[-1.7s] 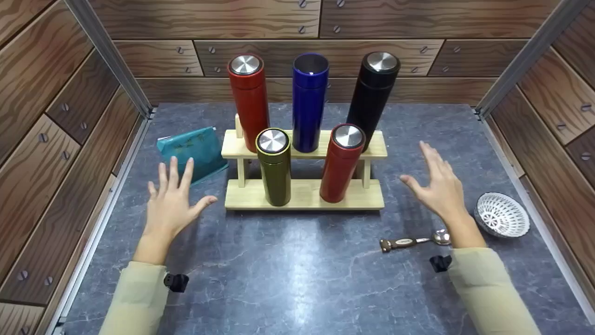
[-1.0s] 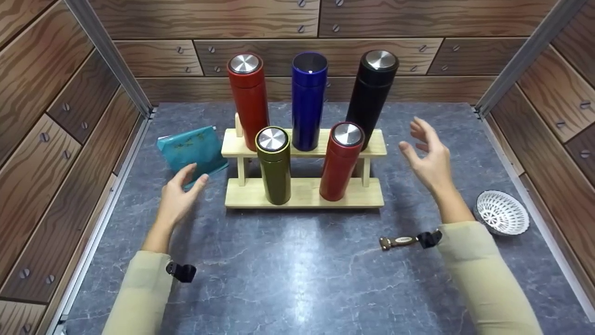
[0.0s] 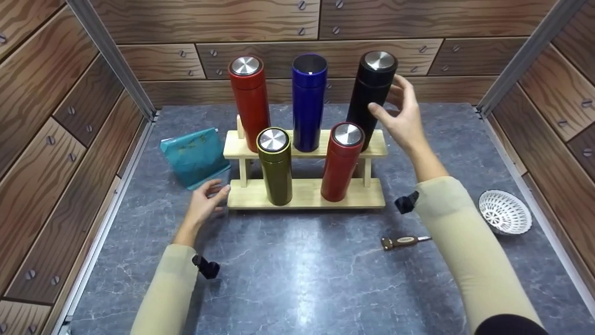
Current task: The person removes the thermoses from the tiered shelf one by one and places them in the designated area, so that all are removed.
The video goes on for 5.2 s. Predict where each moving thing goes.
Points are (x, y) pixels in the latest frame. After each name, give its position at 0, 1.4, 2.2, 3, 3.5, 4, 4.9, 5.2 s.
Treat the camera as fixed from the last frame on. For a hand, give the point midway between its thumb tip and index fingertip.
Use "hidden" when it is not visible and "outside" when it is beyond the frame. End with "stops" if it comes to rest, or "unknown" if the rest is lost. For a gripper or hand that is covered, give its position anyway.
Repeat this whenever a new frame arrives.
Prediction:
black thermos: (368, 99) (389, 101) (426, 105) (412, 127) (403, 136) stops
right hand: (386, 98) (398, 99) (436, 105) (424, 128) (415, 137) (415, 139) (424, 146) (428, 149)

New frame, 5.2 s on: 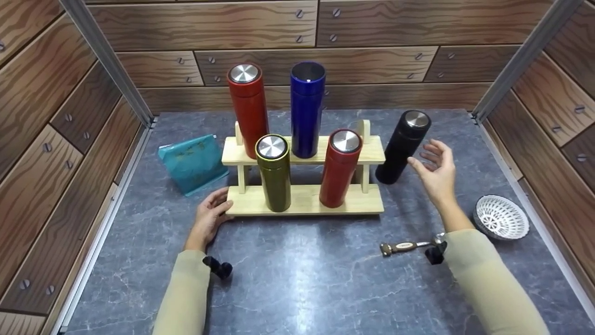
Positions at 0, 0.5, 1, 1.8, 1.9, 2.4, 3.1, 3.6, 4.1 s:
right hand: (425, 155) (422, 146) (405, 130) (366, 111) (361, 109) (341, 99) (323, 93) (315, 94) (323, 95)

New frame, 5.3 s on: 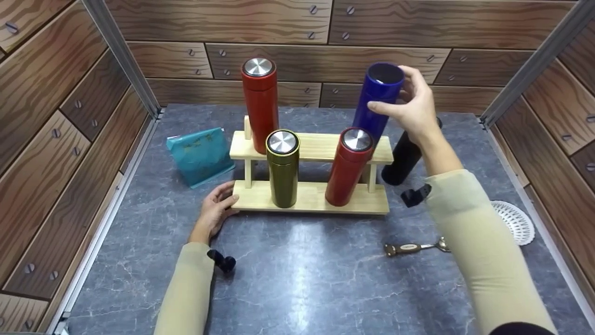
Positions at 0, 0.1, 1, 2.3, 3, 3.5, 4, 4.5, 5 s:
blue thermos: (374, 111) (377, 113) (427, 120) (462, 145) (447, 151) (438, 152) (435, 153) (435, 159) (435, 159)
right hand: (385, 95) (390, 96) (445, 105) (482, 132) (466, 139) (459, 141) (457, 143) (461, 152) (464, 159)

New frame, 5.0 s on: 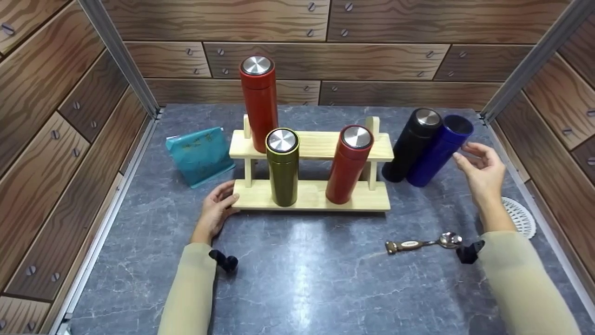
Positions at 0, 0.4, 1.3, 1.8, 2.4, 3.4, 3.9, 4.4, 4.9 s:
right hand: (464, 156) (458, 157) (437, 137) (415, 122) (379, 108) (309, 88) (289, 86) (277, 86) (272, 92)

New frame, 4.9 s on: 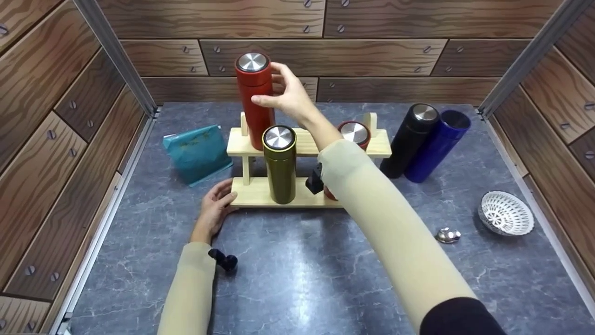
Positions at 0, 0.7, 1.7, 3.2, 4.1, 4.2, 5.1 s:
red thermos with silver top: (258, 100) (257, 103) (284, 83) (367, 89) (409, 115) (413, 117) (459, 144)
right hand: (268, 89) (264, 92) (294, 70) (382, 76) (426, 105) (431, 107) (477, 134)

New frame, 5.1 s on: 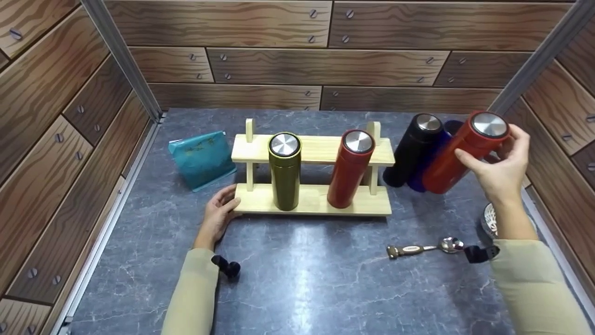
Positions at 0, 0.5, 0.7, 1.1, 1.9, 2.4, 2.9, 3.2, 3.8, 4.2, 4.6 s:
red thermos with silver top: (462, 154) (471, 164) (473, 165) (471, 166) stops
right hand: (480, 145) (490, 153) (493, 155) (492, 154) (486, 154) (491, 159) (493, 171) (488, 179) (469, 185) (456, 180) (430, 176)

